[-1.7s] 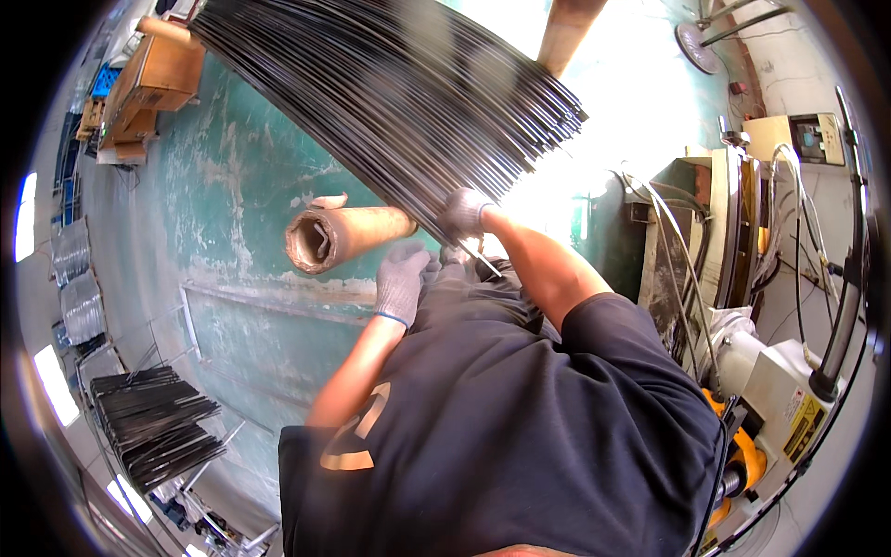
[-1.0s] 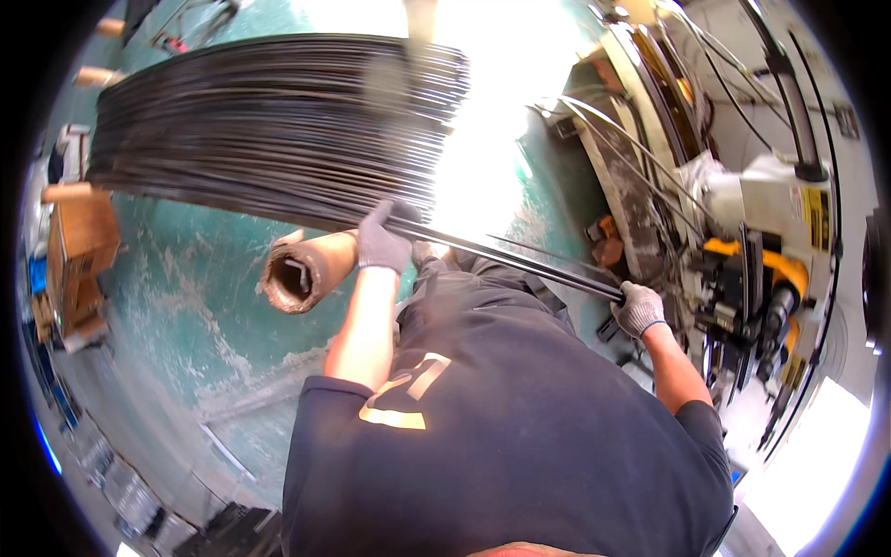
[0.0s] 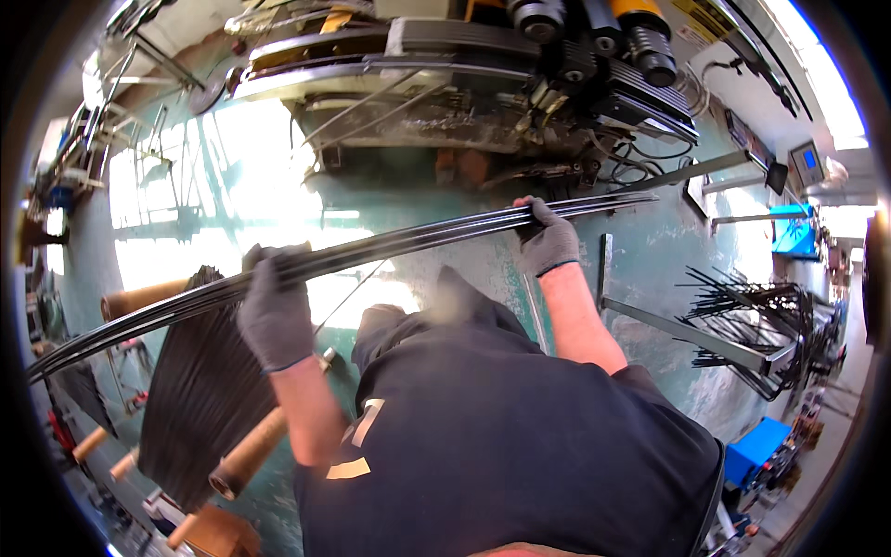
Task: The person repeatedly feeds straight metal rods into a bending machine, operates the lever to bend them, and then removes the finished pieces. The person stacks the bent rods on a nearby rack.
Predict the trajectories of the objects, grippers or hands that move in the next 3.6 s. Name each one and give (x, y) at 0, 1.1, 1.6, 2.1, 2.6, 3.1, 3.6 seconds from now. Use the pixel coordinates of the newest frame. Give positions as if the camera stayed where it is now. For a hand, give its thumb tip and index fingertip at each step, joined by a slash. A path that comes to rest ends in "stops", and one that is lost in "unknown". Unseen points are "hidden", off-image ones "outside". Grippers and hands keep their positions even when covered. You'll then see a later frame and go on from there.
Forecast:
bundle of black metal rods: (365, 251) (487, 30) (499, 23) (493, 17) (488, 3) outside (315, 30)
left hand: (252, 268)/(255, 250) (277, 52)/(292, 47) (275, 47)/(288, 38) (294, 44)/(314, 37) (337, 38)/(351, 35) (229, 73)/(250, 60) (153, 106)/(165, 99)
right hand: (541, 202)/(537, 200) (604, 65)/(595, 61) (607, 73)/(591, 66) (608, 115)/(590, 115) (579, 170)/(564, 178) (566, 209)/(557, 222) (520, 268)/(514, 282)

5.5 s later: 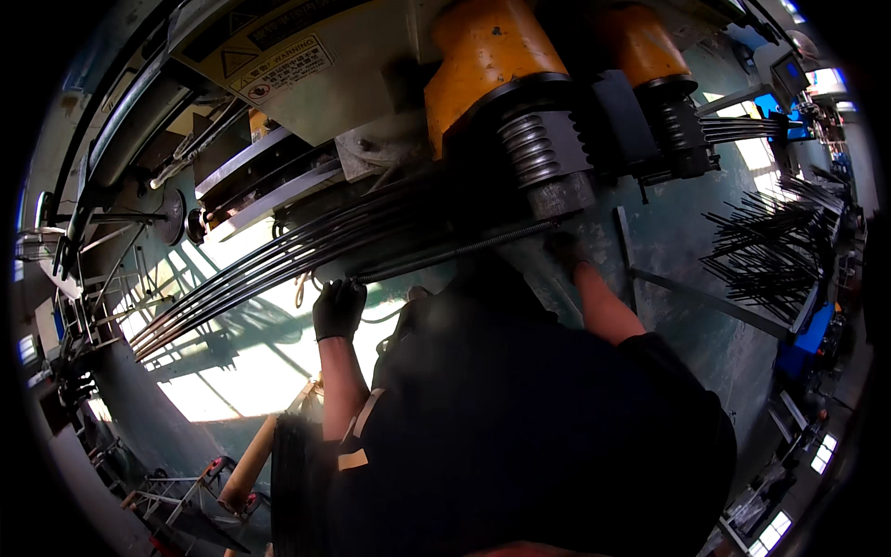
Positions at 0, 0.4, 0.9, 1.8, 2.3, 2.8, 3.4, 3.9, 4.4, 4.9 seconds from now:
bundle of black metal rods: (425, 192) (425, 192) (497, 182) (623, 176) (624, 178) (611, 169) (614, 170) (664, 202) (636, 184) (644, 184)
left hand: (356, 294)/(356, 290) (345, 311)/(346, 307) (219, 284)/(225, 269) (72, 195)/(94, 135) unknown
right hand: (549, 237)/(547, 245) (543, 316)/(541, 324) (595, 189)/(595, 176) (628, 121)/(616, 112) (613, 109)/(615, 98) (611, 111)/(608, 100) (614, 111)/(608, 99) (630, 121)/(621, 115) (605, 123)/(599, 120) (587, 128)/(579, 124)

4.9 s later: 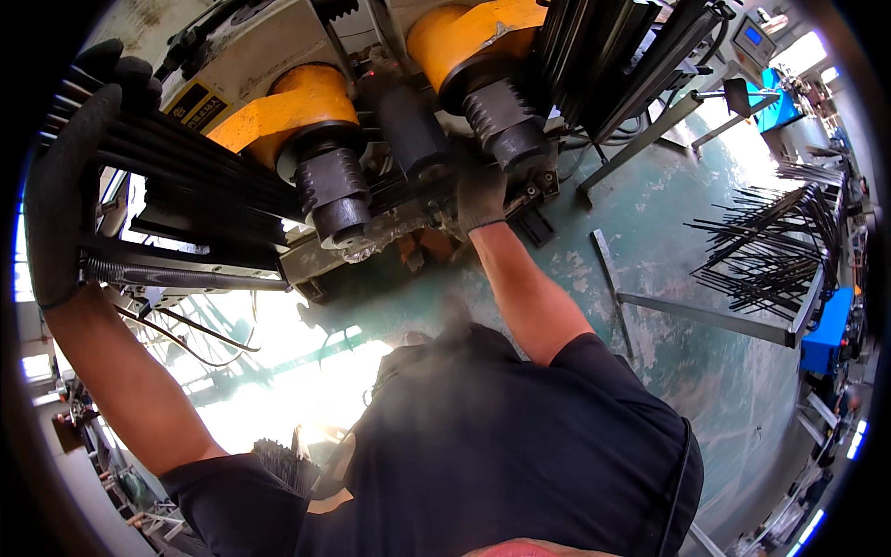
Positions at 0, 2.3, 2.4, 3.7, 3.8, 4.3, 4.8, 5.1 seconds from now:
left hand: (110, 101)/(131, 68) (588, 388)/(580, 380) (574, 398)/(567, 390) (382, 547)/(381, 544) (380, 540)/(380, 536) (371, 543)/(372, 537) (383, 542)/(384, 535) (383, 543)/(384, 536)
right hand: (452, 152)/(447, 150) (732, 296)/(738, 289) (715, 310)/(721, 302) (335, 470)/(338, 458) (340, 476)/(343, 465) (341, 511)/(328, 504) (355, 519)/(334, 512) (351, 515)/(348, 510)

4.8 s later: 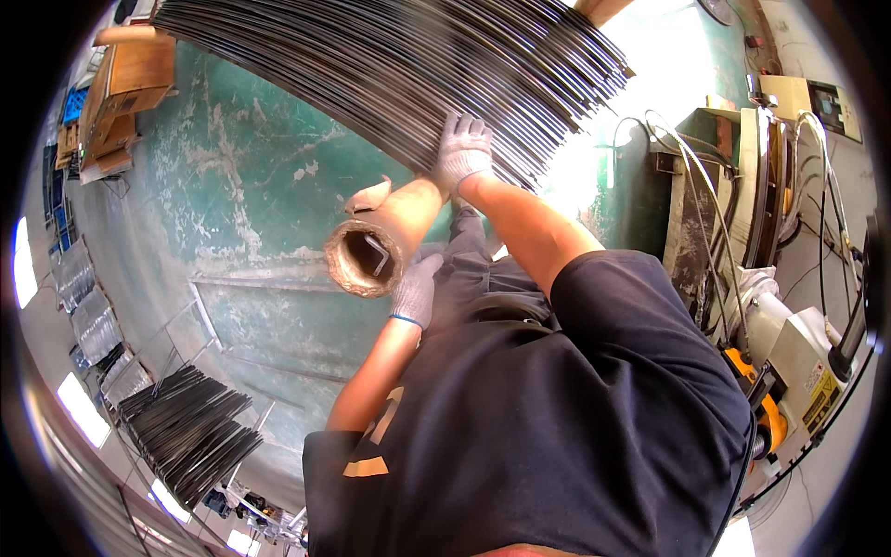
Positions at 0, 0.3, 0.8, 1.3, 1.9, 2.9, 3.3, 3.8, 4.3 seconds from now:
bundle of black metal rods: hidden (360, 100) (353, 98) (359, 103) (380, 93) (652, 372) (717, 414) (747, 415) (752, 411)
left hand: (439, 257)/(441, 248) (429, 248)/(432, 239) (429, 252)/(433, 243) (447, 259)/(451, 250) (502, 197)/(506, 203) (687, 304)/(690, 299) (806, 360)/(811, 350) (823, 264)/(821, 274) (811, 251)/(807, 254)
right hand: (438, 158)/(458, 123) (449, 155)/(454, 147) (453, 151)/(457, 147) (457, 152)/(464, 153) (547, 193)/(565, 195) (643, 434)/(646, 422) (672, 445)/(673, 440) (698, 458)/(700, 452) (716, 461)/(718, 456)

